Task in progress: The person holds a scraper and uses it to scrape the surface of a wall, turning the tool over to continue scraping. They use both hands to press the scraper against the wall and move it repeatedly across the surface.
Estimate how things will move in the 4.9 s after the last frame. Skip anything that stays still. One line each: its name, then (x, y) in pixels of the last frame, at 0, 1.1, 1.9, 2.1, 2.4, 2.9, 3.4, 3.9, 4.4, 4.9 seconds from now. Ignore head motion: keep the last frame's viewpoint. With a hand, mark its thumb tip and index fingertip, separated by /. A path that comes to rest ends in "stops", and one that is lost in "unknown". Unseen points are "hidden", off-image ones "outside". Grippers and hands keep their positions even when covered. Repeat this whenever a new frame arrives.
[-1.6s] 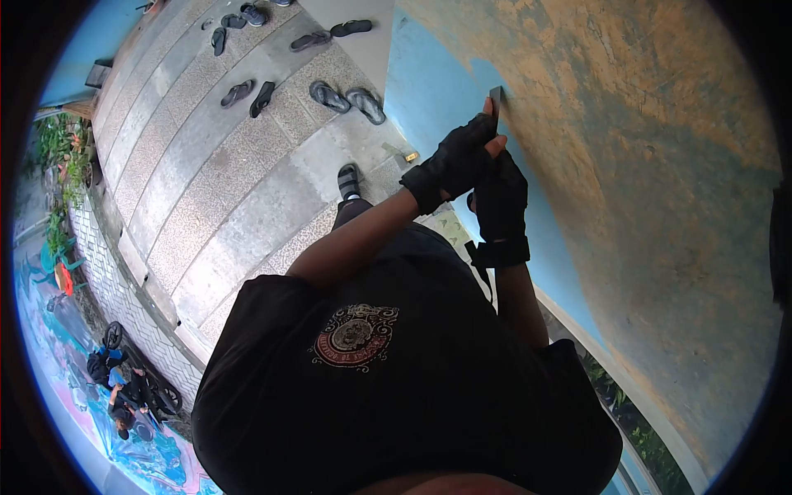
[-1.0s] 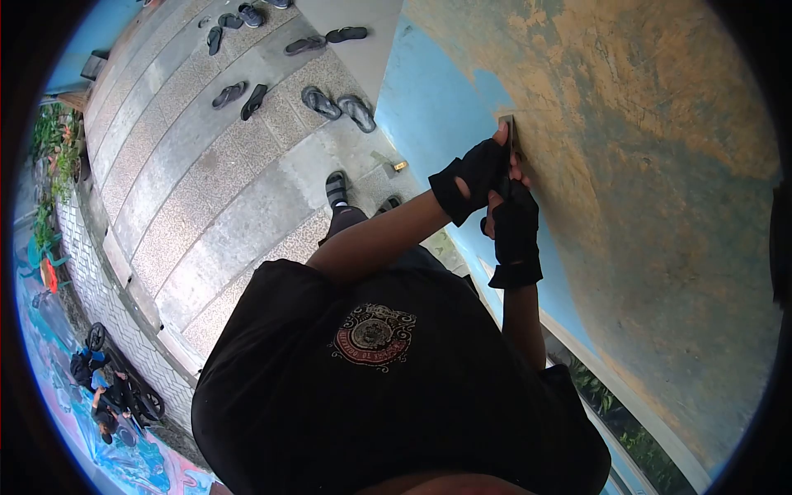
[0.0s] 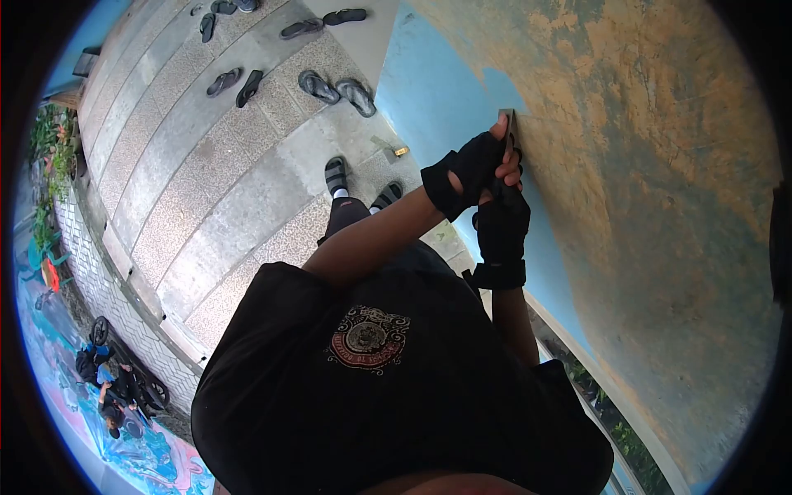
metal scraper with black handle: (506, 151) (491, 141) (529, 174) (459, 137) (526, 181) (490, 167) (515, 164) (518, 157) (511, 149) (507, 144)
left hand: (496, 114)/(502, 159) (488, 105)/(490, 146) (430, 115)/(441, 134) (414, 106)/(424, 123) (392, 114)/(402, 130) (483, 129)/(510, 157) (521, 124)/(522, 165) (521, 118)/(524, 160) (511, 108)/(516, 151) (506, 101)/(513, 146)
right hand: (481, 188)/(484, 177) (471, 176)/(481, 163) (517, 204)/(518, 182) (448, 161)/(461, 142) (509, 200)/(514, 182) (476, 192)/(488, 158) (494, 205)/(494, 200) (496, 199)/(493, 195) (490, 190)/(490, 185) (487, 185)/(489, 175)

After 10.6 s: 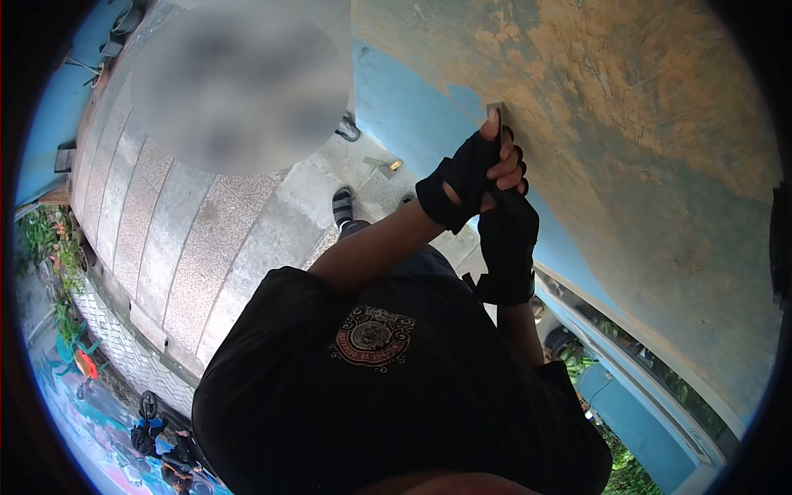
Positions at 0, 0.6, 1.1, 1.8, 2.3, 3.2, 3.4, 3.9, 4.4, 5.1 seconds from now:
metal scraper with black handle: (497, 153) (484, 148) (487, 149) (477, 150) (513, 212) (395, 171) (429, 206) (451, 300) (457, 334) (421, 245)
left hand: (483, 110)/(501, 155) (472, 106)/(486, 148) (473, 103)/(490, 147) (470, 105)/(478, 147) (488, 167)/(505, 194) (377, 191)/(384, 198) (375, 202)/(383, 210) (421, 289)/(426, 287) (421, 328)/(425, 323) (361, 236)/(370, 228)
right hand: (484, 199)/(488, 183) (474, 189)/(477, 175) (475, 185)/(478, 170) (463, 185)/(466, 171) (504, 238)/(514, 202) (394, 197)/(397, 176) (418, 221)/(424, 198) (441, 313)/(450, 289) (446, 344)/(454, 324) (408, 260)/(415, 236)

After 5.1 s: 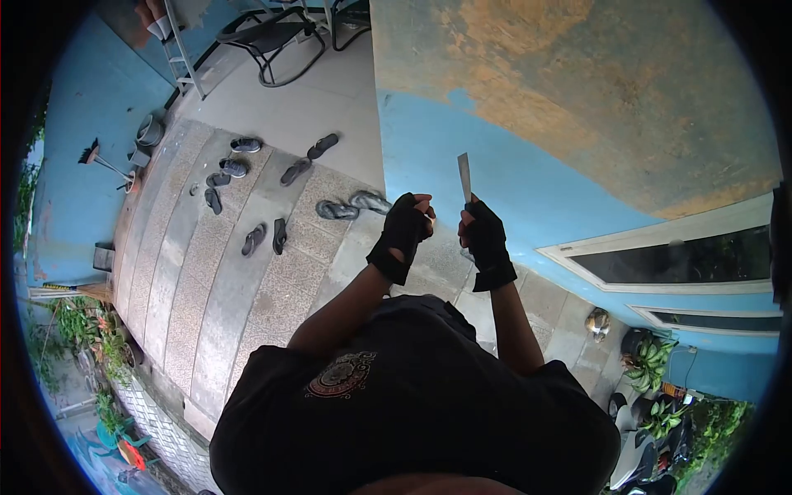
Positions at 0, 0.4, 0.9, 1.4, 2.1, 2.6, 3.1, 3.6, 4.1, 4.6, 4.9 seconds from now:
metal scraper with black handle: (469, 202) (482, 178) (501, 129) (493, 126) (496, 129) (494, 124) (493, 124) (487, 122) (491, 124) (498, 127) (498, 126)
left hand: (424, 202)/(428, 200) (458, 165)/(478, 177) (479, 111)/(500, 119) (474, 109)/(491, 120) (476, 109)/(493, 119) (474, 105)/(494, 117) (473, 108)/(492, 119) (468, 106)/(488, 117) (475, 105)/(493, 118) stops
right hand: (464, 213)/(463, 200) (483, 185)/(476, 170) (506, 152)/(509, 155) (498, 152)/(493, 146) (499, 156)/(496, 151) (503, 154)/(500, 152) (500, 154)/(497, 151) (496, 152)/(494, 148) (498, 153)/(495, 148) stops

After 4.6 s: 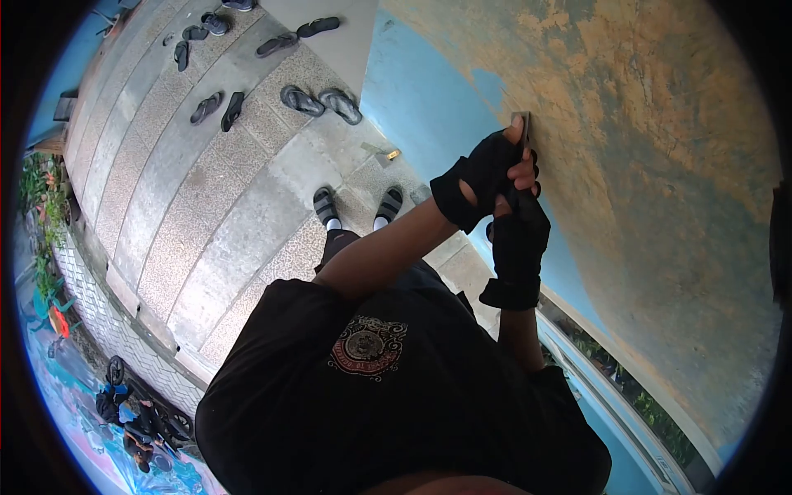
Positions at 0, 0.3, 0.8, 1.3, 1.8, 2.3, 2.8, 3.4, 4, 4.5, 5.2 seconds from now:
metal scraper with black handle: (517, 158) (518, 158) (511, 146) (522, 159) (530, 162) (524, 160) (496, 131) (508, 159) (508, 160) (471, 115) (372, 163)
left hand: (512, 116)/(526, 154) (514, 115)/(527, 153) (500, 102)/(518, 138) (514, 115)/(528, 153) (521, 117)/(539, 159) (512, 114)/(528, 154) (485, 93)/(500, 127) (497, 125)/(512, 156) (494, 116)/(506, 149) (458, 87)/(476, 113) (361, 152)/(382, 137)
right hand: (498, 195)/(499, 189) (501, 195)/(502, 183) (495, 187)/(498, 174) (502, 202)/(507, 186) (510, 203)/(513, 195) (503, 200)/(507, 184) (483, 174)/(484, 171) (496, 192)/(495, 183) (491, 189)/(492, 177) (465, 151)/(462, 155) (371, 193)/(374, 160)

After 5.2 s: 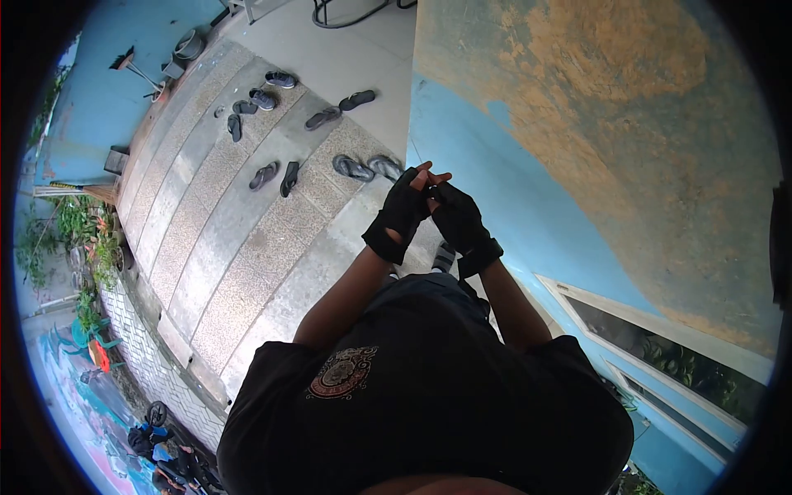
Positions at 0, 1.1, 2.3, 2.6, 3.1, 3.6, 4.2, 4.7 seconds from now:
metal scraper with black handle: (428, 181) (428, 260) (412, 323) (339, 271) (287, 215) (320, 215) (444, 201) (477, 229)
left hand: (420, 170)/(432, 164) (413, 237)/(426, 237) (399, 307)/(412, 301) (321, 248)/(340, 246) (269, 189)/(284, 190) (290, 199)/(314, 200) (419, 194)/(439, 185) (436, 220)/(435, 206)
right hand: (430, 203)/(429, 179) outside (436, 397)/(429, 387) (333, 363)/(337, 349) (341, 262)/(353, 232) (332, 249)/(335, 236) (442, 239)/(445, 210) (482, 250)/(484, 233)

